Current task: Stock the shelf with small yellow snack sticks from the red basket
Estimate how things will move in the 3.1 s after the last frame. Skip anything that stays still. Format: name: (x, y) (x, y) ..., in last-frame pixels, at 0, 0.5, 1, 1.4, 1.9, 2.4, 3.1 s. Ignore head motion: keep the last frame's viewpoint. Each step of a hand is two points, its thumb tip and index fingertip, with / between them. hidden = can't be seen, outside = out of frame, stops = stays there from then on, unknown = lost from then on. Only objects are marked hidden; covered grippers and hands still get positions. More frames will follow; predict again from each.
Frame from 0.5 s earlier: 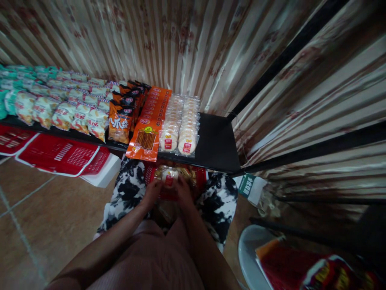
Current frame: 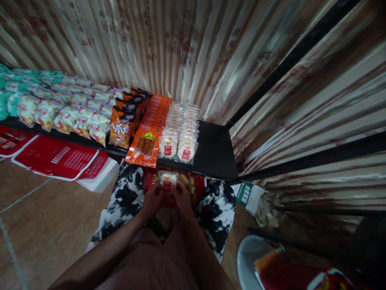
clear-wrapped rice cracker packet with red label: (167, 181) (169, 173) (168, 156) (168, 153) (168, 153) (170, 150) (171, 147)
left hand: (161, 192)/(163, 191) (161, 187)/(165, 182) (166, 176)/(171, 167) (167, 173)/(171, 161) (168, 171)/(171, 159) (169, 169)/(173, 155) (169, 166)/(173, 155)
right hand: (172, 186)/(173, 181) (173, 180)/(173, 173) (173, 164)/(175, 158) (173, 160)/(176, 154) (181, 161)/(179, 152) (184, 157)/(187, 148) (184, 155)/(187, 146)

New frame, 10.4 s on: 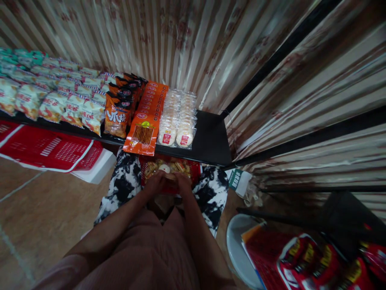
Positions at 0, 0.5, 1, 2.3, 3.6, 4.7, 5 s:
clear-wrapped rice cracker packet with red label: hidden hidden (169, 170) (167, 169) (171, 168) (178, 155) (182, 148)
left hand: (164, 178)/(167, 175) (165, 177)/(166, 176) (163, 174)/(164, 174) (166, 172)/(163, 166) (171, 167)/(170, 158) (172, 156)/(175, 150) (175, 157)/(181, 152)

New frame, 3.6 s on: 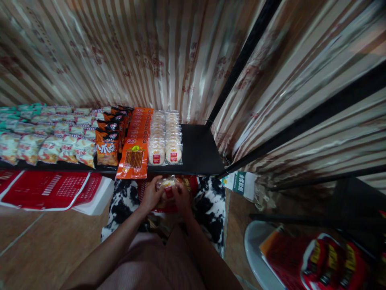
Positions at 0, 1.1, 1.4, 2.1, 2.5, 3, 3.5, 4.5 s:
clear-wrapped rice cracker packet with red label: (167, 185) (171, 171) (174, 163) (174, 161) stops
left hand: (163, 187)/(162, 177) (162, 176)/(164, 169) (165, 176)/(170, 170) (168, 177)/(172, 171) (168, 177)/(171, 170) (168, 177)/(172, 169) (168, 178)/(172, 170) (157, 201)/(161, 201)
right hand: (173, 186)/(172, 183) (177, 171)/(178, 168) (180, 165)/(180, 162) (180, 160)/(180, 157) (179, 163)/(182, 158) (179, 163)/(180, 159) (178, 162)/(180, 158) (166, 195)/(163, 194)

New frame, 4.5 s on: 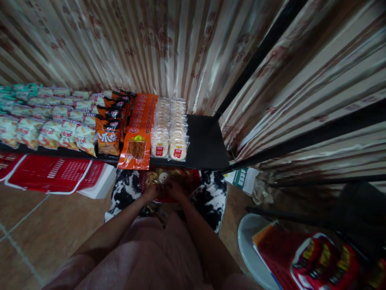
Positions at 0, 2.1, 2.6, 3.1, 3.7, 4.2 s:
left hand: (158, 191)/(162, 191) (156, 181)/(157, 178) (153, 184)/(157, 181) unknown

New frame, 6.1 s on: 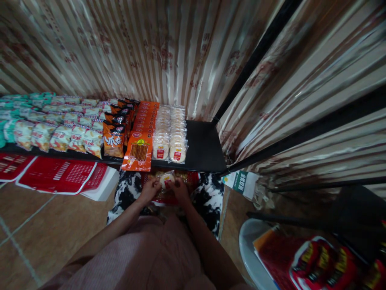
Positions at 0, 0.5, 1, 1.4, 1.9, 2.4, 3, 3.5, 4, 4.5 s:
clear-wrapped rice cracker packet with red label: (167, 180) (166, 178) (164, 171) (162, 163) (161, 158) (160, 157) (161, 155) (161, 155) (161, 155) (160, 150)
left hand: (163, 184)/(163, 183) (159, 181)/(160, 180) (156, 171)/(157, 167) (156, 164)/(156, 159) (154, 163)/(155, 155) (153, 163)/(154, 154) (155, 166)/(159, 158) (156, 170)/(159, 160) (157, 170)/(163, 161) (175, 160)/(179, 150)
right hand: (169, 182)/(171, 182) (172, 180)/(170, 178) (171, 176)/(170, 171) (169, 166)/(169, 164) (168, 162)/(169, 160) (167, 161)/(169, 161) (169, 162)/(169, 161) (182, 185)/(170, 177) unknown

